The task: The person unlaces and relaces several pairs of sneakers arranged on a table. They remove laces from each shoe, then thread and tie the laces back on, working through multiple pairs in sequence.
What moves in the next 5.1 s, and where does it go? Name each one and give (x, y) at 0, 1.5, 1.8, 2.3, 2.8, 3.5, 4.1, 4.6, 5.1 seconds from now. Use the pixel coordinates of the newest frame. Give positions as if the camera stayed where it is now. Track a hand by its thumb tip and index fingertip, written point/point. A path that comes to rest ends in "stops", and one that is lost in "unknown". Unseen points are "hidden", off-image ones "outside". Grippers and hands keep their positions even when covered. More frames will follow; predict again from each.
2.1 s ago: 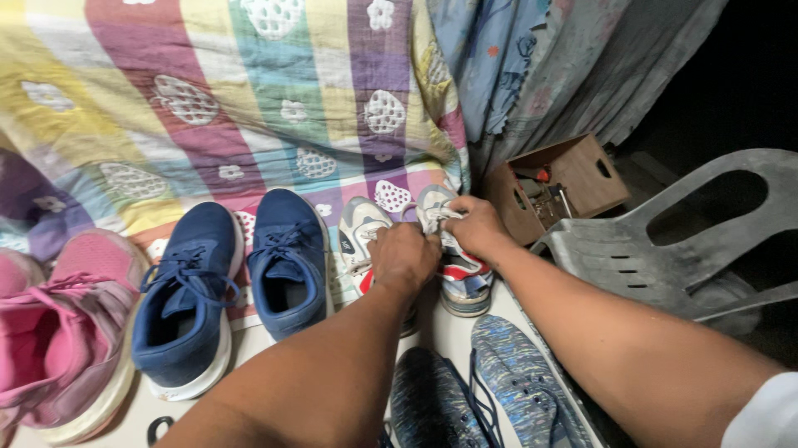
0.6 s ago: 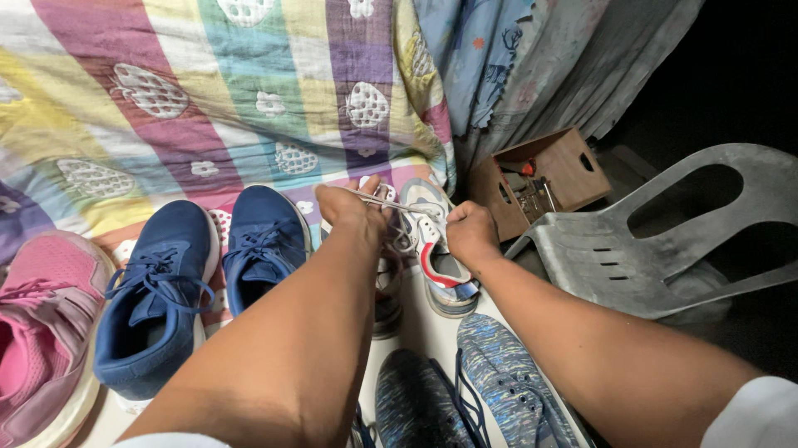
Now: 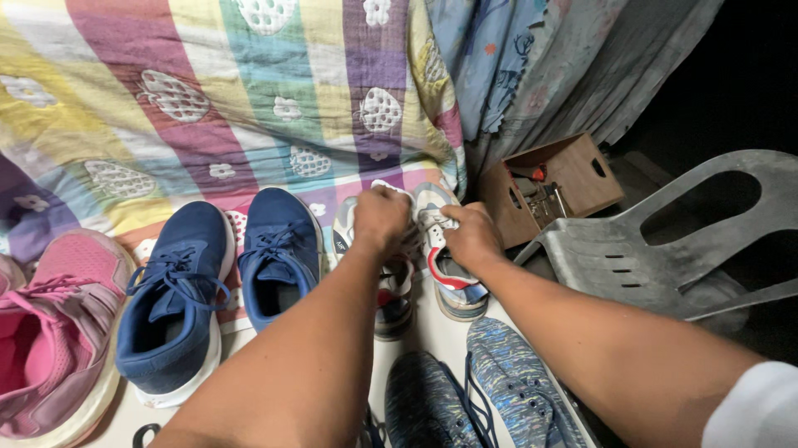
white shoelace: (430, 221) (446, 215) (430, 218) (450, 213) (447, 212) (431, 220) (454, 218) (433, 220) (416, 217)
left hand: (401, 202)/(396, 203) (426, 233)/(416, 240) (429, 233)/(418, 237) (424, 232)/(414, 235) (424, 233)/(414, 239) (424, 234)/(414, 238) (422, 218)/(413, 216) (419, 216)/(412, 219) (360, 201)/(356, 202)
right hand: (448, 232)/(447, 215) (469, 205)/(461, 207) (441, 224)/(437, 204) (467, 209)/(486, 179) (469, 207)/(465, 209) (434, 227)/(437, 211) (461, 219)/(469, 218) (448, 215)/(464, 204) (430, 235)/(451, 236)

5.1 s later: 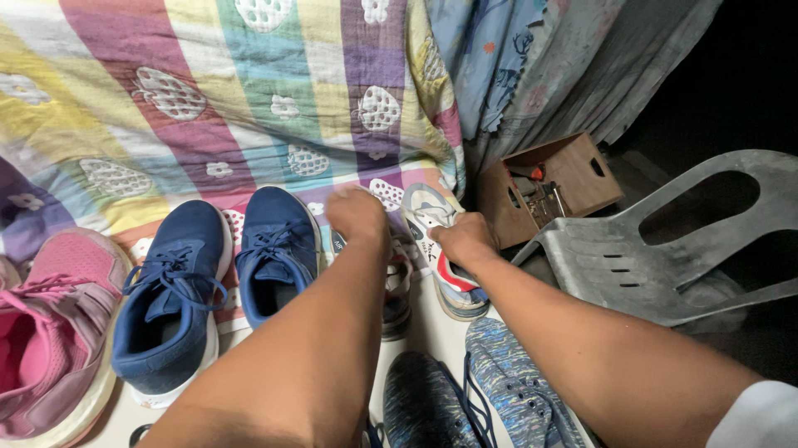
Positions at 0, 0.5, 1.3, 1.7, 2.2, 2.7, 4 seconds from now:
white sneaker with red collar: (443, 251) (445, 252) (445, 251) (447, 252) (447, 253) (444, 254) (454, 263)
white shoelace: (416, 215) (403, 216) (358, 205) (415, 219) (427, 220) (423, 225) (408, 224)
left hand: (361, 199)/(357, 200) (371, 172)/(358, 168) (267, 176)/(278, 163) (391, 195)/(369, 174) (414, 228)/(409, 227) (411, 230)/(410, 227) (405, 184)/(416, 194)
right hand: (430, 234)/(451, 235) (431, 235)/(476, 199) (429, 239)/(471, 204) (431, 240)/(465, 213) (439, 228)/(461, 217) (436, 242)/(458, 223) (420, 224)/(413, 215)

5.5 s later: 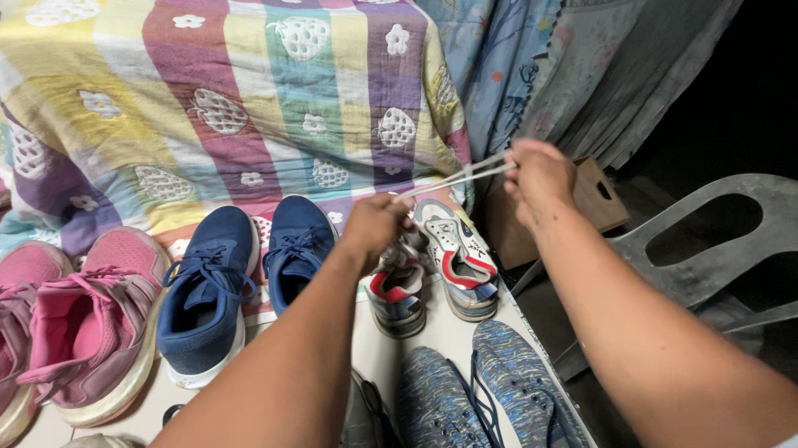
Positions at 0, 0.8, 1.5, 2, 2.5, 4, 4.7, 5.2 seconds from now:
white shoelace: (455, 178) (442, 222) (448, 222) (452, 209) (468, 193) (469, 175) (423, 173) (446, 218)
left hand: (413, 201)/(416, 207) (429, 214)/(423, 225) (441, 182)/(442, 179) (423, 246)/(423, 246) (400, 288)/(410, 279) (480, 185)/(482, 197) (369, 118)/(385, 138) (402, 108)/(417, 129)
right hand: (517, 153)/(514, 143) (453, 187)/(445, 189) (454, 169)/(448, 172) (474, 146)/(471, 145) (491, 121)/(490, 123) (469, 121)/(467, 126) (458, 201)/(443, 216) (439, 191)/(432, 198)

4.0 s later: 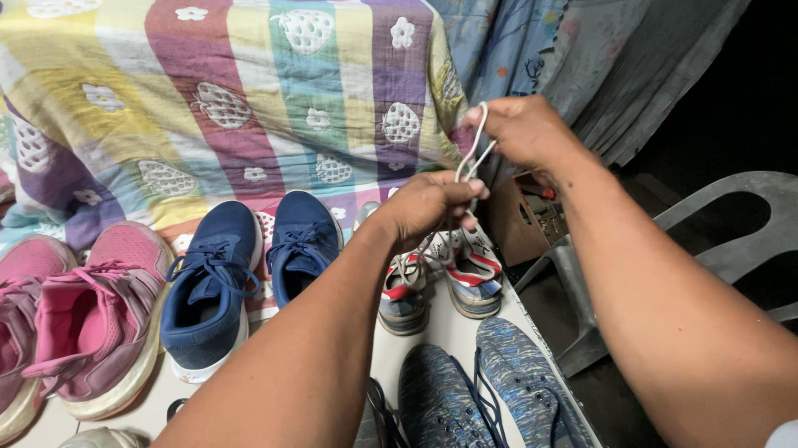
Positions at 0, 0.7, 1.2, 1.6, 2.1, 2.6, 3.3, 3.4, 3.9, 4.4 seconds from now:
white sneaker with red collar: (466, 261) (466, 261) (466, 261) (466, 261) (466, 261) (466, 261) (450, 244) stops
white sneaker with red collar: (399, 274) (399, 274) (399, 274) (399, 274) (379, 257) (379, 263) stops
white shoelace: (469, 172) (421, 169) (448, 211) (450, 243) (428, 274) (425, 283) (427, 292) (427, 293) (429, 302) (429, 302)
white shoelace: (405, 263) (405, 263) (405, 263) (405, 263) (405, 263) (405, 263) (405, 263) (405, 263) (366, 242) (330, 207)
left hand: (480, 183)/(482, 194) (368, 114)/(383, 134) (401, 104)/(416, 125) (399, 219)/(393, 219) (387, 261)/(380, 250) (364, 253)/(365, 253) (369, 269)/(364, 262) (370, 272)/(364, 263) (371, 254)/(363, 249) (305, 144)/(333, 163)
right hand: (469, 117)/(467, 122) (457, 198)/(442, 213) (438, 188)/(431, 195) (436, 215)/(431, 220) (426, 247)/(424, 244) (418, 232)/(423, 244) (433, 235)/(419, 257) (431, 229)/(416, 264) (398, 250)/(400, 241) (395, 250)/(394, 245)

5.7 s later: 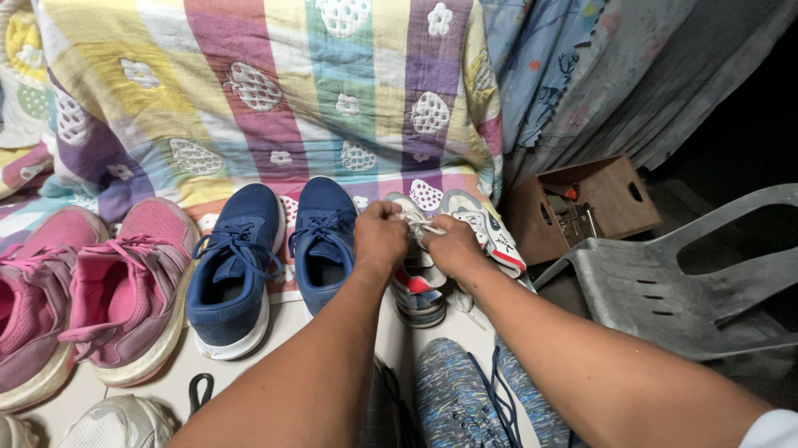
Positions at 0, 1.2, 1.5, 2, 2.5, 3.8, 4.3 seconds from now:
left hand: (398, 218)/(397, 210) (408, 254)/(411, 236) (410, 253)/(406, 242) (408, 251)/(413, 237) (360, 203)/(368, 217) (395, 244)/(388, 240) (392, 245)/(388, 240)
right hand: (423, 236)/(423, 227) (422, 229)/(421, 228) (458, 195)/(451, 207) (454, 206)/(465, 188) (433, 246)/(437, 249) (442, 213)/(458, 183) (466, 207)/(460, 206)

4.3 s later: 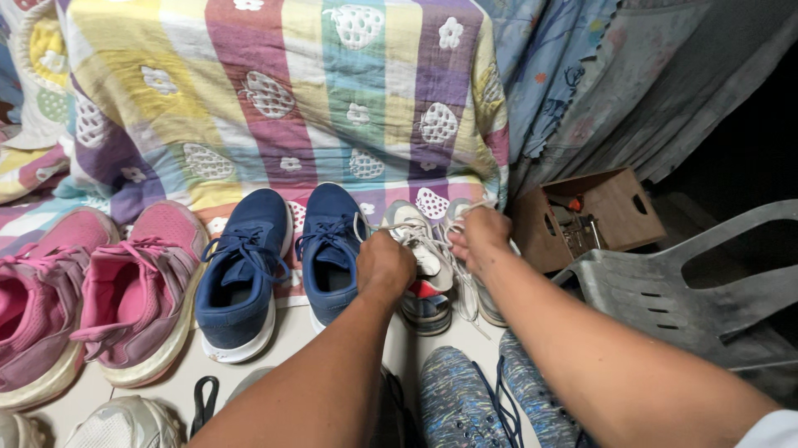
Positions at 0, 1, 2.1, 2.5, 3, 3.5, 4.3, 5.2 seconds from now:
white shoelace: (418, 230) (406, 229) (409, 230) (422, 230) (406, 232) (423, 234) (399, 227) (375, 166)
left hand: (398, 250)/(394, 245) (384, 215)/(390, 214) (396, 206)/(388, 200) (404, 250)/(395, 245) (405, 245)/(393, 242) (397, 243)/(388, 241) (412, 250)/(413, 234) (309, 101)/(357, 133)
right hand: (470, 214)/(464, 213) (436, 243)/(444, 249) (425, 243)/(420, 220) (450, 215)/(446, 231) (417, 245)/(414, 231) (467, 205)/(459, 206) (427, 247)/(431, 245) (434, 248)/(441, 242)

